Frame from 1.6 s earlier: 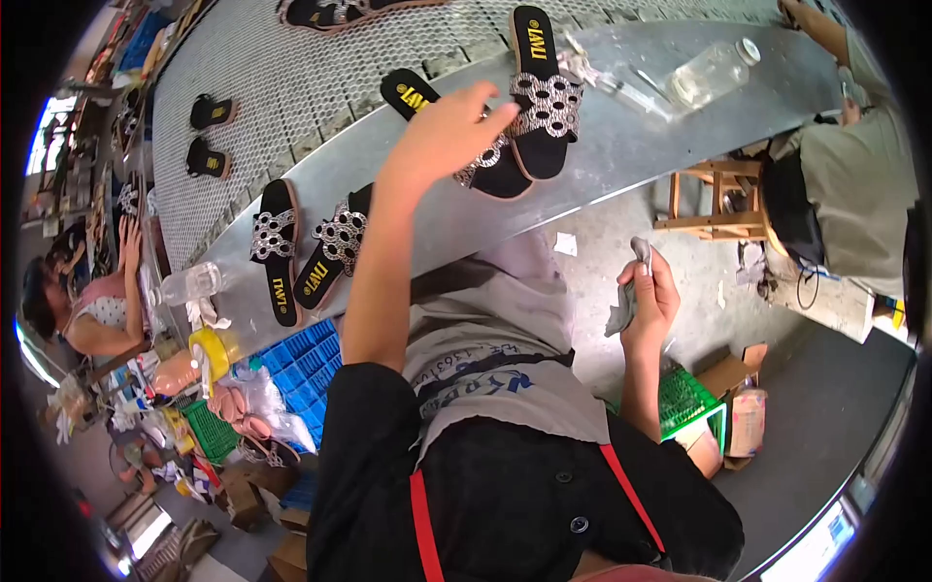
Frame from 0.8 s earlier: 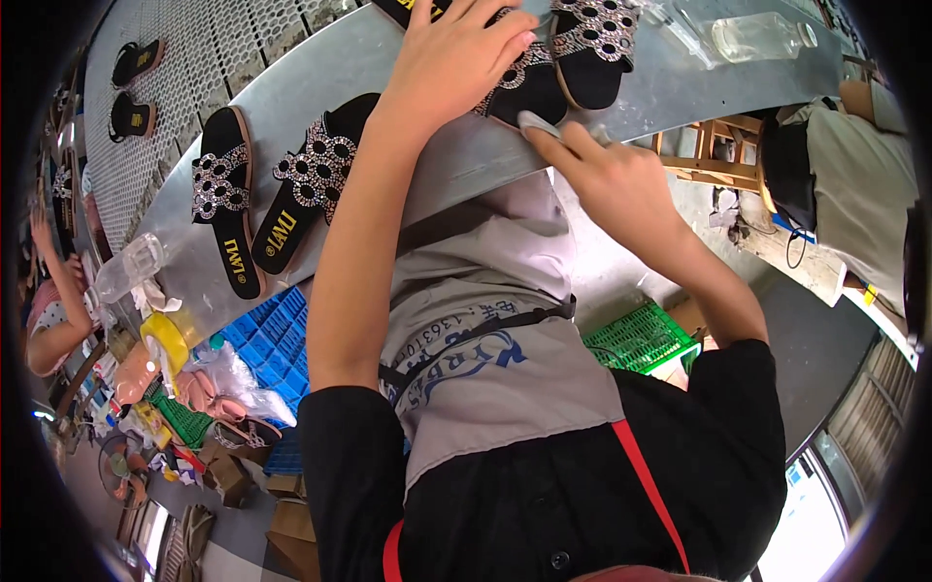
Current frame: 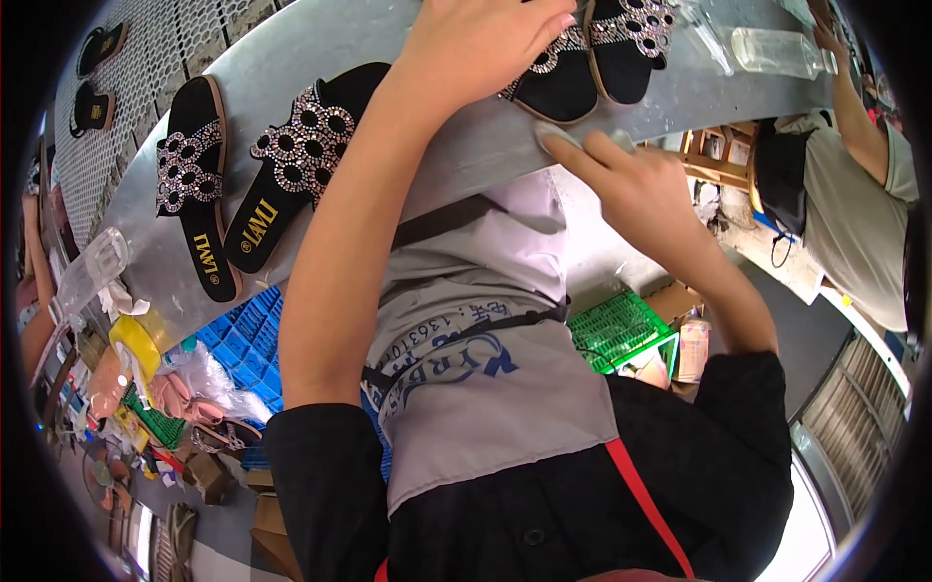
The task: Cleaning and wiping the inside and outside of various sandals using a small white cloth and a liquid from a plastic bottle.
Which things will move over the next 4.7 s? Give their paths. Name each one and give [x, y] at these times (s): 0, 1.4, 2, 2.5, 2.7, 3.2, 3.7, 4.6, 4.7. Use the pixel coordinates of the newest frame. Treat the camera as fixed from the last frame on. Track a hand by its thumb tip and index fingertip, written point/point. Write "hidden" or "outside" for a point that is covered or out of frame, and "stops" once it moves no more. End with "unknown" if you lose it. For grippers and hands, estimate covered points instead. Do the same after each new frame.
small white cloth: [553, 134] [552, 101] [556, 102] [548, 97] [556, 103] [550, 96] [546, 88] [580, 199] [578, 219]
black rhinestone sandal: [532, 61] [545, 57] [542, 61] [544, 58] [545, 64] [544, 62] [539, 58] [512, 31] [512, 31]
left hand: [564, 17]/[561, 2] [565, 15]/[556, 4] [565, 14]/[554, 4] [566, 16]/[552, 9] [568, 20]/[558, 12] [567, 13]/[555, 6] [567, 10]/outside outside outside
right hand: [602, 173]/[552, 138] [611, 143]/[544, 107] [614, 146]/[547, 108] [608, 138]/[540, 97] [615, 147]/[546, 106] [620, 147]/[547, 105] [615, 143]/[542, 96] [607, 250]/[582, 208] [591, 260]/[580, 222]

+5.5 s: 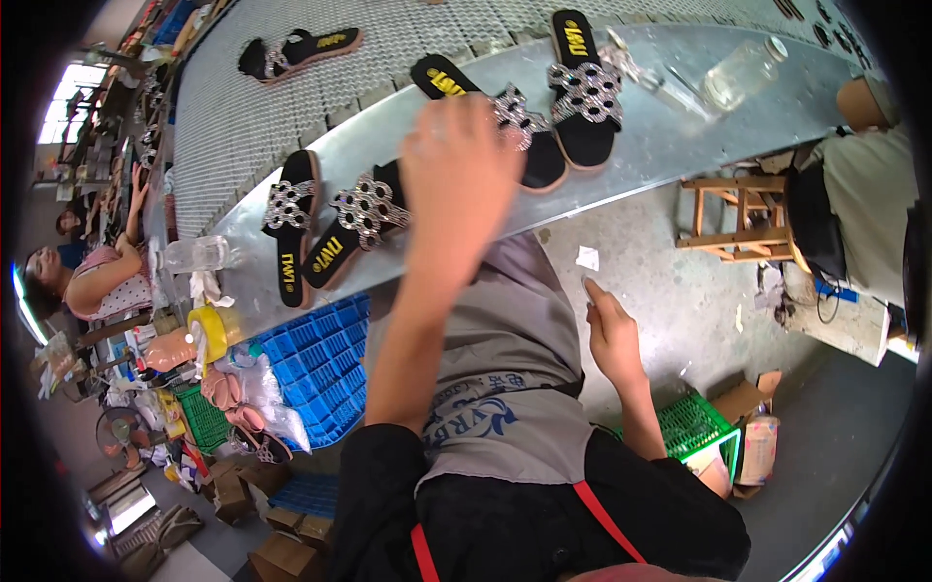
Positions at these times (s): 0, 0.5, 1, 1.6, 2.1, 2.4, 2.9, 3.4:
small white cloth: [587, 282] [579, 265] [536, 206] [359, 303] [396, 337] [394, 324] [401, 286] [378, 281]
black rhinestone sandal: [498, 122] [492, 117] [490, 145] stops
left hand: [511, 134]/[485, 97] [566, 130]/[540, 103] [490, 215]/[496, 179] [362, 335]/[341, 325] [387, 357]/[370, 346] [389, 344]/[378, 339] [395, 303]/[394, 299] [370, 294]/[372, 286]
right hand: [593, 311]/[587, 282] [591, 297]/[579, 267] [538, 219]/[512, 175] [503, 296]/[519, 269] [475, 350]/[500, 298] [468, 362]/[468, 300] [433, 397]/[435, 376] [402, 401]/[405, 363]

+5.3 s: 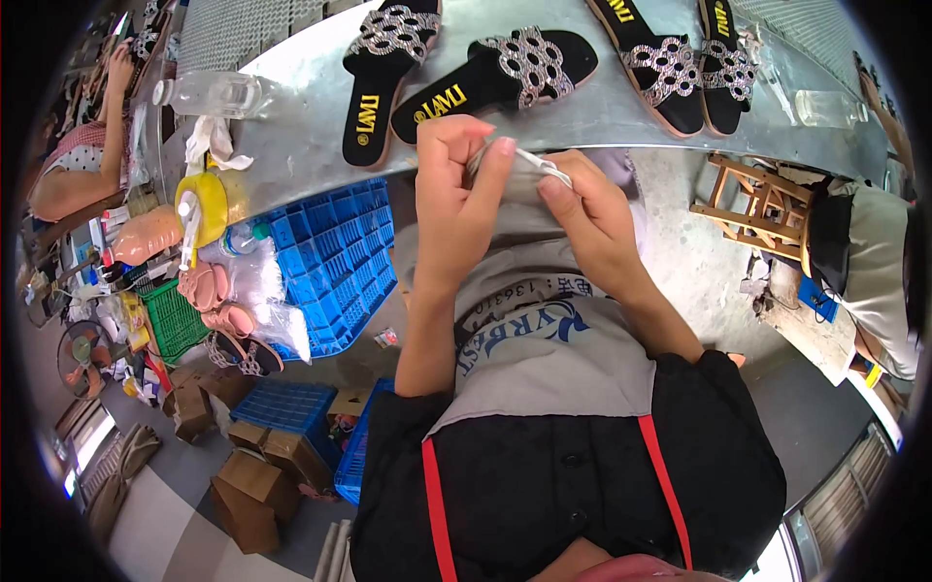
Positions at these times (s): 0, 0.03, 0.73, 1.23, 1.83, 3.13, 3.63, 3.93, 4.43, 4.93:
small white cloth: [527, 163] [528, 161] [498, 139] [548, 113] hidden [706, 247] [705, 251] [759, 263] [721, 261] [710, 256]
clear plastic bottle with white cap: [830, 109] [830, 109] [830, 109] [830, 109] [830, 109] [661, 247] [663, 251] [741, 229] [826, 98] [827, 104]
left hand: [507, 147]/[483, 130] [507, 145]/[483, 127] [436, 43]/[420, 18] [495, 90]/[485, 62] [741, 196]/[765, 188] [668, 275]/[669, 233] [687, 256]/[669, 250] [739, 259]/[741, 215] [823, 126]/[817, 77] [752, 92]/[753, 60]
right hand: [531, 201]/[528, 192] [535, 194]/[532, 189] [555, 131]/[504, 147] [565, 116]/[518, 71] [686, 166]/[691, 157] [702, 239]/[696, 220] [706, 238]/[696, 221] [762, 253]/[755, 233] [725, 250]/[720, 236] [719, 247]/[711, 232]

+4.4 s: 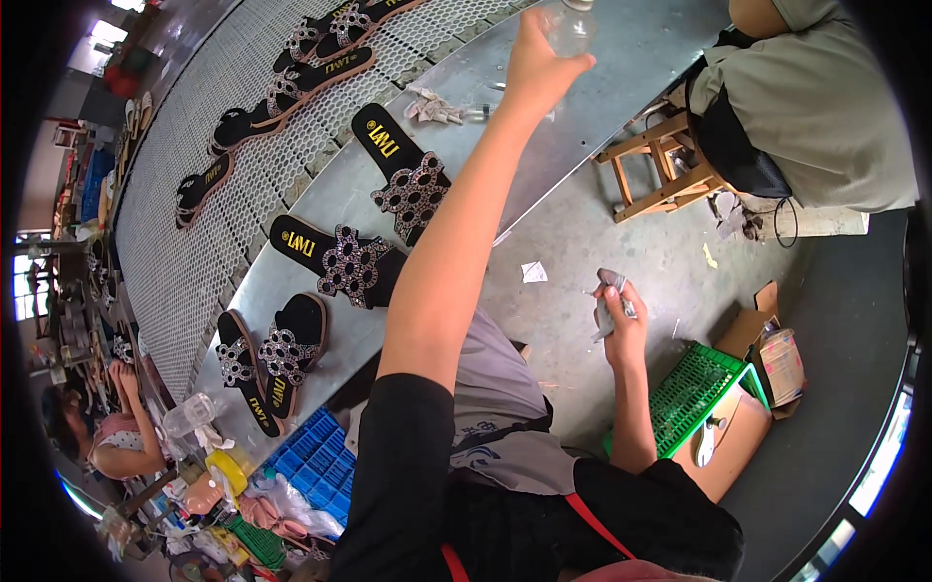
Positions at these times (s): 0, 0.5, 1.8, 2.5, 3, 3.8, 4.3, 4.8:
small white cloth: [612, 300] [596, 306] [354, 243] [365, 239] [479, 221] [510, 305] [480, 331] [353, 298]
black rhinestone sandal: [344, 263] [344, 263] [348, 280] [356, 279] [365, 281] [305, 329] [202, 285] [176, 312]
black rhinestone sandal: [405, 182] [405, 182] [405, 182] [405, 182] [405, 182] [315, 233] [182, 245] [165, 287]
left hand: [595, 61]/[546, 16] [441, 177]/[408, 151] [428, 309]/[388, 278] [432, 301]/[390, 270] [427, 287]/[376, 238] [291, 215]/[290, 222] [176, 253]/[167, 253] [343, 328]/[303, 298]
right hand: [606, 288]/[598, 274] [596, 291]/[585, 279] [380, 272]/[367, 260] [386, 260]/[378, 250] [498, 242]/[486, 231] [504, 301]/[490, 292] [477, 326]/[465, 326] [383, 321]/[363, 312]

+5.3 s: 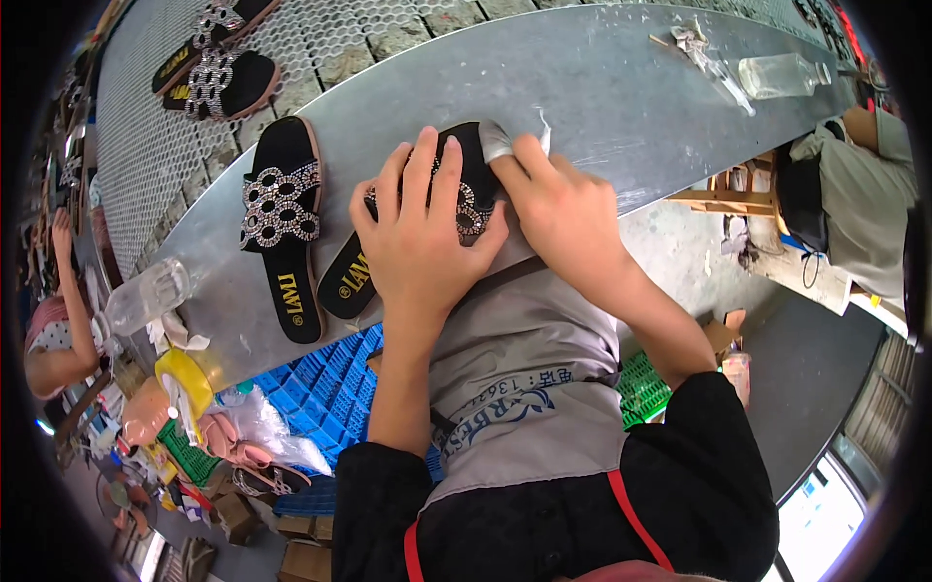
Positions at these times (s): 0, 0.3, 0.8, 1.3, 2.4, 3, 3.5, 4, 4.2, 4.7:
small white cloth: [497, 143] [502, 148] [515, 145] [529, 152] [502, 168] [530, 182] [565, 169] [574, 277] [560, 297] [556, 329]
black rhinestone sandal: [419, 215] [424, 214] [431, 211] [437, 211] [432, 215] [444, 234] stops
left hand: [494, 207]/[460, 148] [498, 208]/[462, 149] [509, 213]/[470, 144] [512, 206]/[477, 140] [500, 201]/[454, 130] [515, 214]/[456, 155] [510, 217]/[465, 160] [554, 295]/[574, 257] [543, 308]/[565, 276] [535, 323]/[539, 314]
right hand: [525, 199]/[517, 175] [527, 210]/[517, 182] [537, 212]/[517, 160] [556, 210]/[531, 160] [537, 213]/[518, 185] [552, 231]/[538, 206] [577, 189]/[556, 157] [583, 295]/[559, 288] [559, 326]/[548, 312] [564, 345]/[558, 330]

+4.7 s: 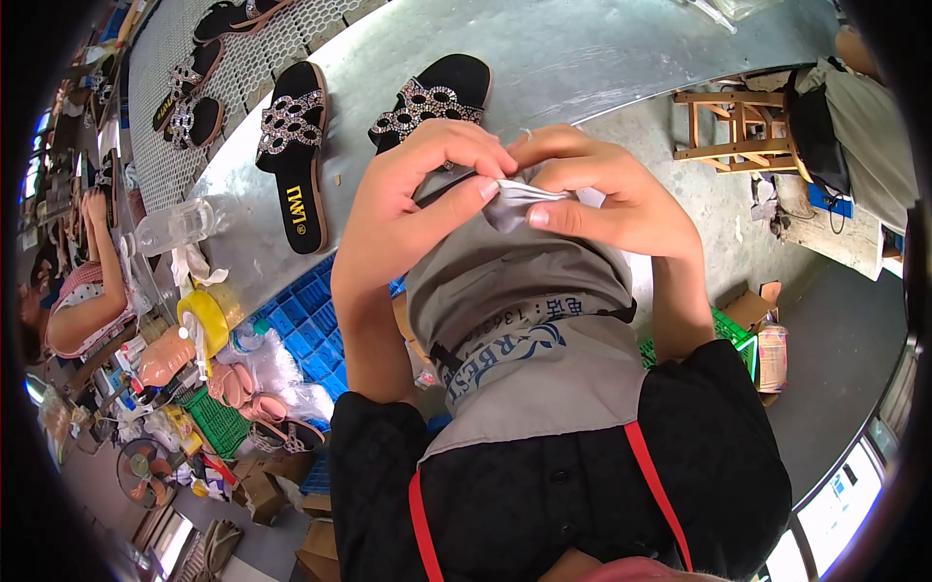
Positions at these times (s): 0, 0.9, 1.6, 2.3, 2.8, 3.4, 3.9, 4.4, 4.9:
small white cloth: [518, 199] [545, 291] [550, 235] [727, 201] [750, 212] [678, 208] [674, 189] [704, 169] [693, 198]
clear plastic bottle with white cap: outside outside outside outside outside [662, 207] [645, 229] [682, 182] outside
left hand: [492, 188]/[494, 179] [535, 212]/[538, 155] [481, 161]/[475, 132] [685, 110]/[685, 102] [773, 13]/outside [665, 242]/[657, 201] [663, 204]/[658, 203] [689, 200]/[670, 161] [691, 22]/outside
right hand: [533, 222]/[525, 206] [581, 232]/[563, 240] [591, 194]/[566, 195] [754, 175]/[753, 168] [761, 204]/[753, 184] [692, 193]/[683, 173] [679, 177]/[665, 161] [712, 165]/[702, 141] [706, 193]/[701, 170]

